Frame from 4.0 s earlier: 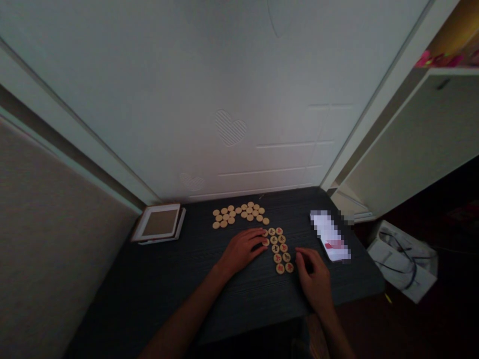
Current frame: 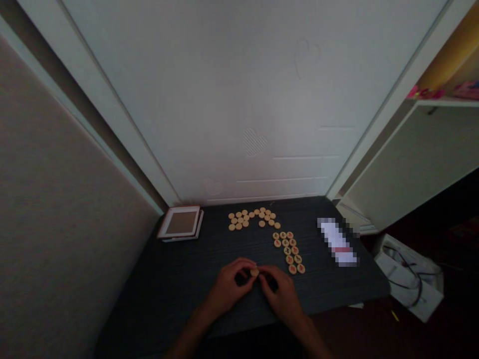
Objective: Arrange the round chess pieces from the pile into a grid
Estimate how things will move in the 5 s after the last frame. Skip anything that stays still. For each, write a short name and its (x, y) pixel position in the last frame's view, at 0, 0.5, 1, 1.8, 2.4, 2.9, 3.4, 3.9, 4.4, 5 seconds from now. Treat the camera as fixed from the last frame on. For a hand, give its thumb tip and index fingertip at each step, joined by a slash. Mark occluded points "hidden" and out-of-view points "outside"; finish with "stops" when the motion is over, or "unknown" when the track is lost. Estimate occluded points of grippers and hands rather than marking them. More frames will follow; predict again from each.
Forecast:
left hand: (254, 277)/(257, 271) (258, 270)/(258, 269) (258, 266)/(261, 264) (258, 268)/(258, 266) (261, 272)/(259, 270) (260, 269)/(259, 267) (260, 270)/(261, 263) stops
right hand: (263, 278)/(256, 271) (260, 275)/(256, 270) (260, 275)/(258, 263) (260, 278)/(255, 262) (261, 280)/(254, 261) (260, 276)/(256, 265) (264, 273)/(257, 259) (263, 272)/(257, 260) (265, 269)/(260, 264) (263, 272)/(260, 264)

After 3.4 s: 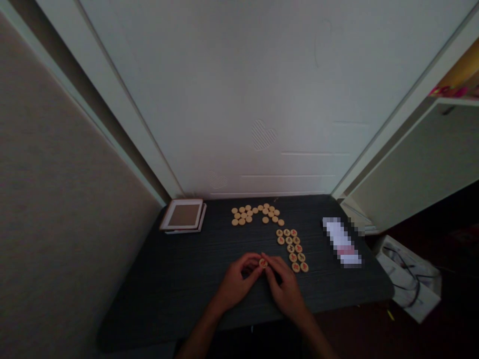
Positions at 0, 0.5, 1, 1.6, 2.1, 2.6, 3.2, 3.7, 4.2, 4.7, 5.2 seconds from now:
round wooden chess piece with red character: (263, 263) (263, 265) (264, 266) (263, 263) (259, 264) (262, 264) (263, 263) (264, 269) (264, 267) (267, 272) (281, 257)
left hand: (264, 267)/(265, 260) (264, 268)/(265, 262) (265, 271)/(267, 264) (262, 270)/(264, 261) (262, 266)/(258, 265) (262, 265)/(263, 264) (264, 270)/(265, 261) (266, 274)/(267, 266) (266, 272)/(266, 266) (268, 282)/(272, 269) (280, 262)/(282, 257)
right hand: (268, 270)/(261, 256) (267, 268)/(260, 256) (269, 266)/(263, 261) (266, 269)/(263, 261) (264, 272)/(260, 263) (264, 271)/(260, 260) (268, 268)/(261, 260) (267, 268)/(264, 266) (267, 268)/(264, 265) (270, 272)/(268, 271) (314, 253)/(311, 251)

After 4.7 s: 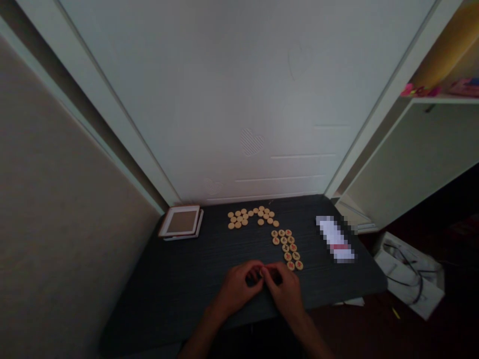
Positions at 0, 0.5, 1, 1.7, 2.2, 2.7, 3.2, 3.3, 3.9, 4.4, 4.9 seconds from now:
round wooden chess piece with red character: (261, 271) (275, 257) (276, 251) stops
left hand: (263, 281)/(266, 268) (275, 261)/(276, 257) (275, 255)/(277, 250) (275, 254)/(280, 252) (276, 253)/(280, 250) (276, 253)/(280, 250) (272, 247)/(277, 242) (273, 247)/(277, 242) (271, 245)/(277, 239) (271, 245)/(277, 234) (266, 234)/(276, 222)
right hand: (264, 271)/(263, 270) (307, 250)/(304, 249) (307, 250)/(304, 249) (307, 250)/(304, 249) (303, 252)/(299, 247) stops

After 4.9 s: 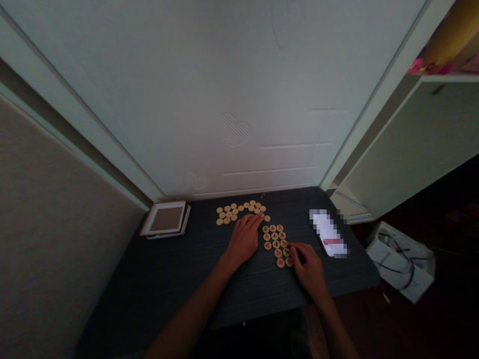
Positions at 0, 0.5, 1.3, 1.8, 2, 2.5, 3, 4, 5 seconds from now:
round wooden chess piece with dark character: (267, 217) (261, 222) hidden hidden hidden (233, 263) (238, 260) (239, 264) (238, 266)
left hand: (256, 231)/(266, 219) (252, 232)/(264, 224) (242, 282)/(244, 278) (237, 278)/(237, 274) (233, 272)/(238, 267) (234, 268)/(240, 259) (237, 267)/(242, 257) (240, 269)/(241, 264) (236, 263)/(237, 260)
right hand: (293, 250)/(289, 246) (293, 250)/(289, 247) (286, 264)/(281, 258) (244, 277)/(236, 270) (243, 274)/(235, 267) (244, 265)/(237, 258) (245, 265)/(238, 259) (242, 265)/(241, 263) (237, 273)/(236, 261)

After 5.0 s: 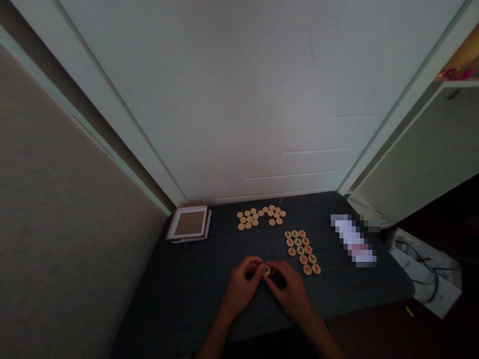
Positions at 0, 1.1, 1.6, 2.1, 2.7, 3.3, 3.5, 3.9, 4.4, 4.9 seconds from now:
left hand: (265, 266)/(265, 264) (268, 271)/(269, 263) (269, 275)/(271, 264) (270, 276)/(273, 267) (268, 272)/(269, 262) (268, 270)/(266, 264) (267, 269)/(265, 266) (264, 266)/(266, 266) (267, 271)/(268, 261) (270, 273)/(271, 264)
right hand: (267, 277)/(265, 265) (273, 272)/(265, 259) (271, 272)/(265, 261) (273, 268)/(266, 265) (271, 273)/(268, 263) (271, 274)/(266, 263) (270, 276)/(265, 265) (268, 276)/(265, 265) (274, 270)/(267, 260) (270, 268)/(269, 264)

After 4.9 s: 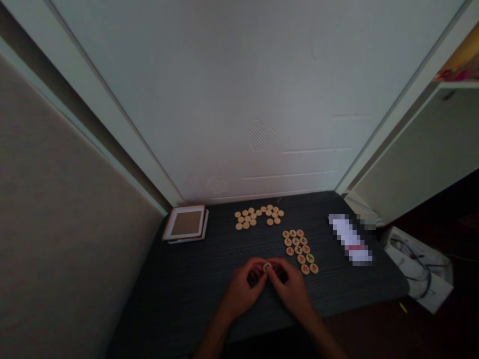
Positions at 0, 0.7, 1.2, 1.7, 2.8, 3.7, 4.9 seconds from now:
round wooden chess piece with dark character: (267, 267) (267, 267) (268, 270) (285, 281) (293, 263) (294, 259) (294, 258)
left hand: (268, 274)/(269, 265) (268, 273)/(269, 266) (269, 277)/(271, 268) (286, 292)/(292, 281) (292, 270)/(294, 264) (293, 267)/(297, 263) (292, 265)/(294, 258)
right hand: (268, 269)/(266, 264) (273, 266)/(266, 264) (271, 268)/(268, 267) (288, 281)/(288, 283) (324, 255)/(320, 252) (320, 258)/(316, 254) (320, 258)/(315, 254)

